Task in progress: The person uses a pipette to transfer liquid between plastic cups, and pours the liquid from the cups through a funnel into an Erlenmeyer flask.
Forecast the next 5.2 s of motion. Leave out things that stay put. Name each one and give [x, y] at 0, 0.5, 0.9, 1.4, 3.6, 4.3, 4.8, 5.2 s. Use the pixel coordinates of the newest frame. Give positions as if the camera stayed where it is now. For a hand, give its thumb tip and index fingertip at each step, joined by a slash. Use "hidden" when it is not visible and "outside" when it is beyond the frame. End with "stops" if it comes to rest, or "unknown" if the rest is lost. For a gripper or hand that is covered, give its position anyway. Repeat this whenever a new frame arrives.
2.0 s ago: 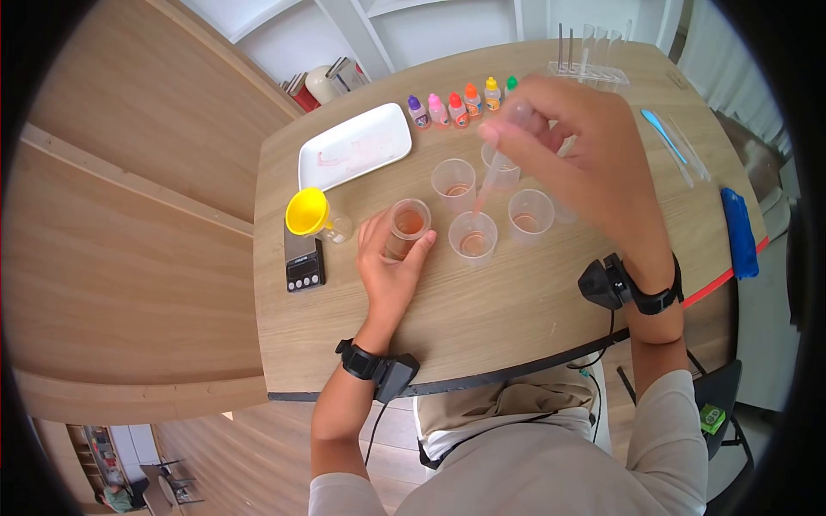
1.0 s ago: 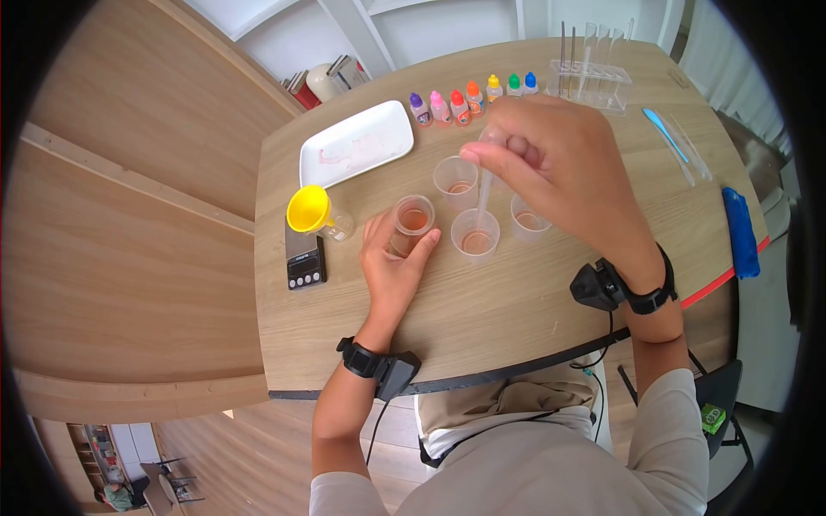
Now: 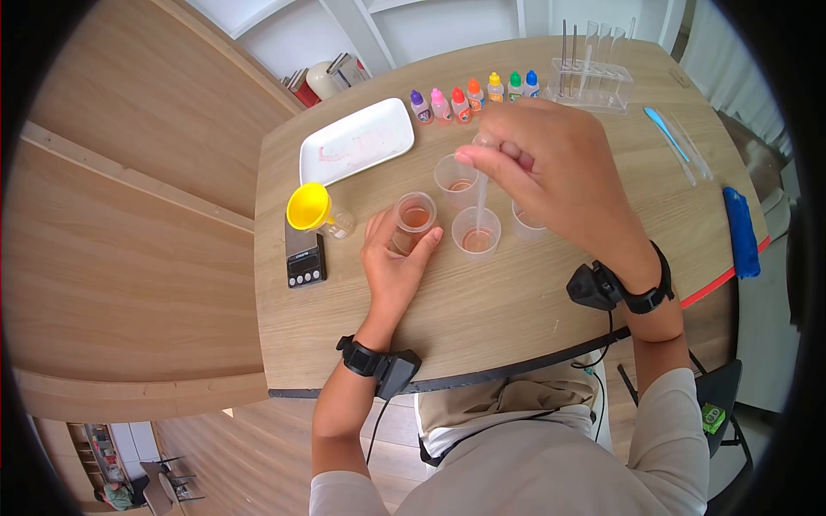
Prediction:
clear plastic pipette: [483, 184] [472, 164] [450, 187] [431, 219] [494, 167] [489, 180] [476, 161] [456, 176]
right hand: [465, 153]/[507, 158] [466, 143]/[497, 146] [449, 184]/[466, 172] [429, 226]/[444, 214] [484, 144]/[511, 140] [474, 153]/[505, 149] [473, 143]/[497, 138] [462, 162]/[474, 153]

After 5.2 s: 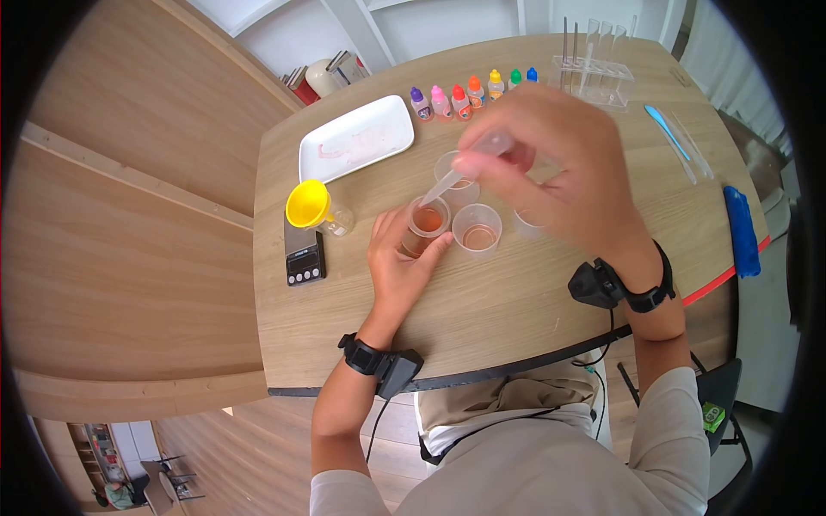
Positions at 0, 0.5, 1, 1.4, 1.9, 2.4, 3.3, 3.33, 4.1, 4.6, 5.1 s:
clear plastic pipette: [458, 173] [444, 186] [440, 212] [433, 218] [439, 201] [465, 167] [574, 67] [576, 68] [561, 97] [564, 84] [558, 98]
right hand: [465, 159]/[477, 150] [438, 198]/[461, 179] [437, 226]/[455, 209] [432, 227]/[445, 216] [436, 199]/[450, 191] [460, 132]/[482, 141] [580, 33]/[596, 58] [581, 33]/[598, 59] [555, 73]/[573, 80] [557, 59]/[579, 70] [544, 73]/[561, 78]

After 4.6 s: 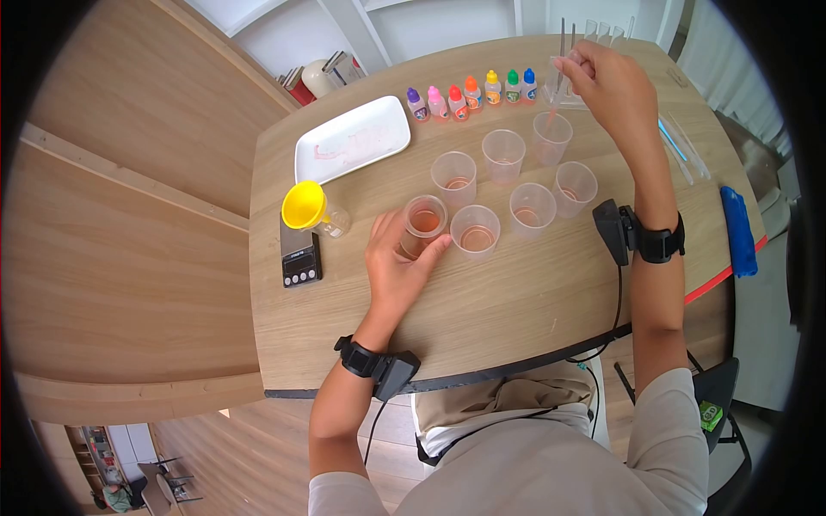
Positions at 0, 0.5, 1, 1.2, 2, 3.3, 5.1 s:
clear plastic pipette: [561, 85] [555, 99] [549, 101] [552, 102] [527, 73] [425, 215] [517, 110]
left hand: [448, 238]/[426, 208] [449, 240]/[429, 208] [450, 240]/[429, 208] [450, 240]/[429, 208] [444, 238]/[421, 208] [424, 231]/[407, 199] [451, 243]/[433, 210]
right hand: [555, 61]/[577, 71] [542, 74]/[559, 80] [544, 74]/[555, 77] [549, 73]/[559, 75] [562, 42]/[565, 53] [425, 220]/[437, 207] [503, 90]/[523, 93]

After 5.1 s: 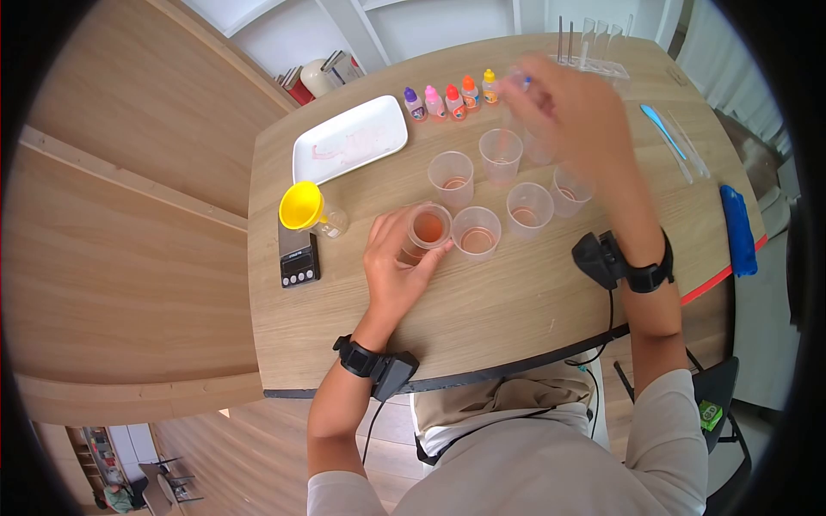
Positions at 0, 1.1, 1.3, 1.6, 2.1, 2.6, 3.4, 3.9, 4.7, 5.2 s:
clear plastic pipette: [514, 110] [600, 79] [598, 103] [598, 113] [599, 116] [585, 97] [502, 146] [444, 184] [571, 78] [570, 75]
clear plastic cup of orange liquid: [425, 233] [427, 234] [426, 234] [426, 233] [426, 233] [424, 233] [402, 238] [412, 234] stops
left hand: [448, 243]/[429, 210] [448, 245]/[431, 211] [447, 245]/[430, 210] [447, 245]/[430, 209] [449, 244]/[430, 210] [444, 241]/[426, 209] [425, 237]/[407, 204] [422, 236]/[407, 205] [434, 237]/[415, 207] [436, 238]/[418, 207]
right hand: [499, 89]/[519, 92] [591, 60]/[600, 71] [591, 61]/[606, 86] [583, 75]/[601, 103] [586, 78]/[599, 103] [587, 72]/[594, 92] [428, 253]/[415, 249] [444, 177]/[454, 175] [562, 48]/[586, 66] [563, 46]/[587, 62]

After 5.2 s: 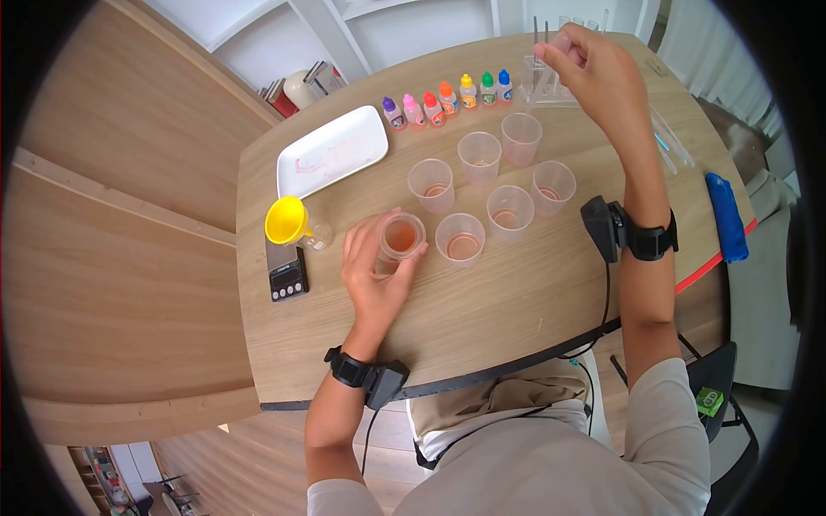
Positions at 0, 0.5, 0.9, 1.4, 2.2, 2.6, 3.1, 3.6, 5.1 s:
clear plastic pipette: [545, 76] [447, 221] [429, 208] [414, 198] [498, 101] [496, 106] [438, 242] hidden [447, 139]
clear plastic cup of orange liquid: [399, 241] [393, 243] [387, 247] [388, 239] [389, 237] [391, 237] [388, 240] [384, 249] [392, 231]
left hand: [419, 247]/[399, 217] [407, 244]/[387, 214] [408, 245]/[387, 213] [406, 242]/[383, 213] [413, 241]/[391, 214] [414, 241]/[392, 214] [404, 245]/[382, 213] [408, 243]/[384, 214] [417, 242]/[393, 213]
right hand: [536, 47]/[562, 61] [471, 203]/[461, 179] [399, 257]/[403, 245] [414, 193]/[432, 191] [487, 75]/[516, 90] [486, 75]/[517, 91] [438, 249]/[449, 214] [397, 256]/[402, 242] [431, 121]/[462, 128]

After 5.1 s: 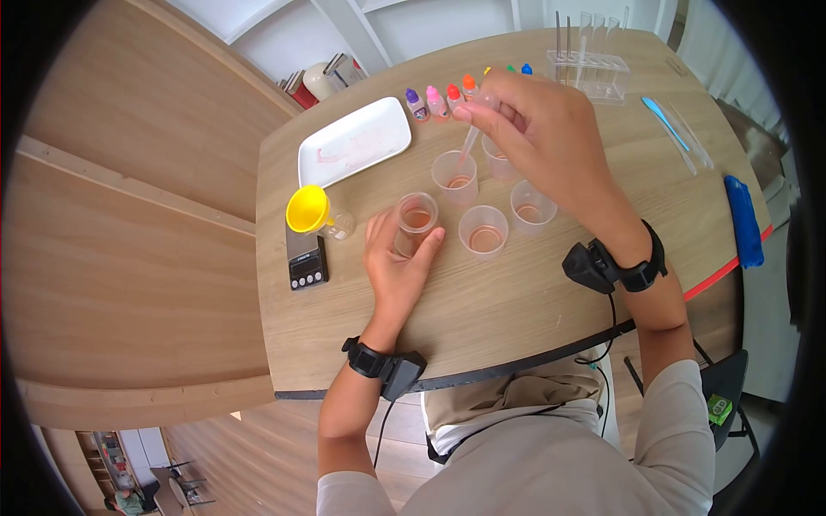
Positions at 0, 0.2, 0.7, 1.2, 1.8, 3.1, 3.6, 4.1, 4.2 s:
clear plastic pipette: [474, 130] [472, 134] [464, 173] [422, 233] [427, 202] [526, 109] [538, 119] [530, 135] [528, 141]
right hand: [458, 111]/[488, 119] [455, 113]/[485, 120] [455, 158]/[475, 154] [424, 237]/[418, 224] [425, 193]/[449, 188] [506, 83]/[541, 100] [522, 89]/[549, 98] [513, 99]/[534, 109] [510, 103]/[530, 113]

